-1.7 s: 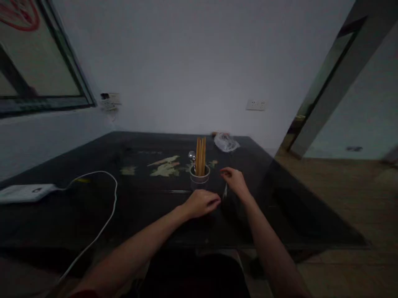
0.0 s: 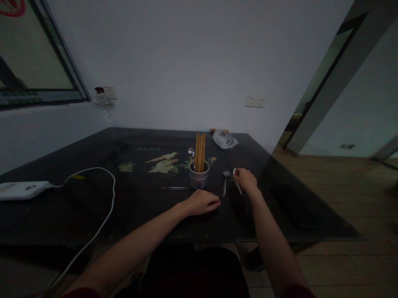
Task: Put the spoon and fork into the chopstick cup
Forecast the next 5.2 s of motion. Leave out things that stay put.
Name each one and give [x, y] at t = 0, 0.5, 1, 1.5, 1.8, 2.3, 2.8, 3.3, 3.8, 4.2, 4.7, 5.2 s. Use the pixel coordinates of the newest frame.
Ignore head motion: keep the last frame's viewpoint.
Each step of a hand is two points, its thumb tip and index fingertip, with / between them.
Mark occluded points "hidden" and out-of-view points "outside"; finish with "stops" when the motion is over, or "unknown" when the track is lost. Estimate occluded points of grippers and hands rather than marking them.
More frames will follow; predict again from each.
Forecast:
white ceramic soup spoon: [237, 181] [215, 174] [211, 171] [215, 173] [218, 171] [205, 154] [197, 166] stops
left hand: [219, 205]/[218, 207] [219, 194]/[214, 203] [214, 189]/[213, 198] [215, 192]/[210, 200] [211, 185]/[206, 193] [196, 176]/[187, 160] [201, 184]/[196, 167] [201, 184]/[196, 168] [201, 185]/[196, 169] [200, 182]/[193, 165] [187, 167]/[184, 162] [218, 194]/[222, 193]
right hand: [235, 176]/[235, 177] [214, 170]/[218, 174] [215, 169]/[218, 174] [218, 168]/[219, 170] [222, 164]/[224, 169] [212, 148]/[213, 154] [201, 161]/[204, 165] [201, 164]/[204, 168] [211, 160]/[212, 163] [227, 169]/[227, 172] [225, 176]/[229, 175] [226, 176]/[231, 175]

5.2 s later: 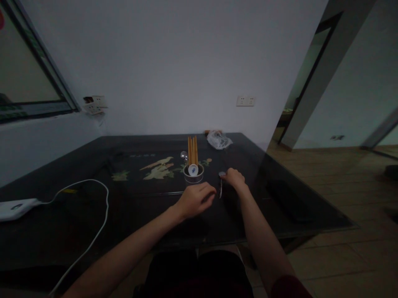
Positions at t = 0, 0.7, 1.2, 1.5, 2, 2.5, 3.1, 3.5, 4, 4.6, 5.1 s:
stainless steel spoon: [221, 183] [228, 182] [227, 184] [214, 161] [195, 142] [200, 154] [199, 160] [199, 159] [197, 158] [201, 157] [202, 159]
left hand: [212, 196]/[216, 195] [223, 182]/[224, 182] [222, 189]/[223, 192] [214, 165]/[212, 168] [197, 144]/[195, 143] [201, 155]/[199, 157] [200, 161]/[198, 164] [200, 163]/[198, 166] [200, 160]/[199, 162] [204, 159]/[200, 163] [200, 156]/[199, 160]
right hand: [222, 177]/[226, 175] [232, 178]/[230, 177] [235, 177]/[234, 178] [225, 176]/[224, 178] [201, 192]/[199, 175] [198, 190]/[197, 175] stops

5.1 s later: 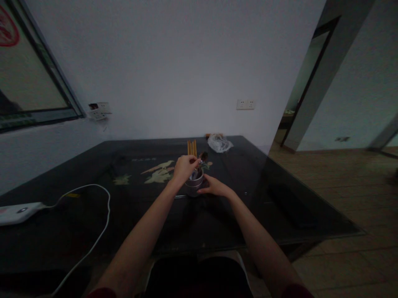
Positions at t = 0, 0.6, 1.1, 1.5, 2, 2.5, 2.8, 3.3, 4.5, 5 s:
white ceramic soup spoon: [193, 175] [193, 175] [193, 175] [193, 175] [193, 175] [193, 175] [193, 175] [200, 175] [235, 169] [235, 169]
stainless steel spoon: [201, 163] [199, 166] [199, 165] [199, 165] [199, 165] [199, 165] [199, 165] [206, 165] [240, 161] [240, 160]
metal chopstick cup: [194, 184] [194, 183] [192, 183] [190, 184] [188, 184] [188, 183] [188, 182] [195, 182] [232, 177] [233, 177]
left hand: [200, 159]/[199, 164] [195, 162]/[193, 167] [175, 168]/[175, 168] [184, 188]/[188, 179] [190, 194]/[191, 181] [191, 193]/[191, 180] [191, 193]/[192, 180] [198, 193]/[198, 180] [233, 187]/[229, 173] unknown
right hand: [198, 193]/[197, 179] [198, 193]/[197, 180] [198, 194]/[198, 180] [197, 195]/[197, 178] [195, 195]/[195, 178] [194, 194]/[196, 178] [194, 193]/[195, 178] [201, 193]/[201, 179] [235, 186]/[234, 175] [235, 186]/[235, 176]

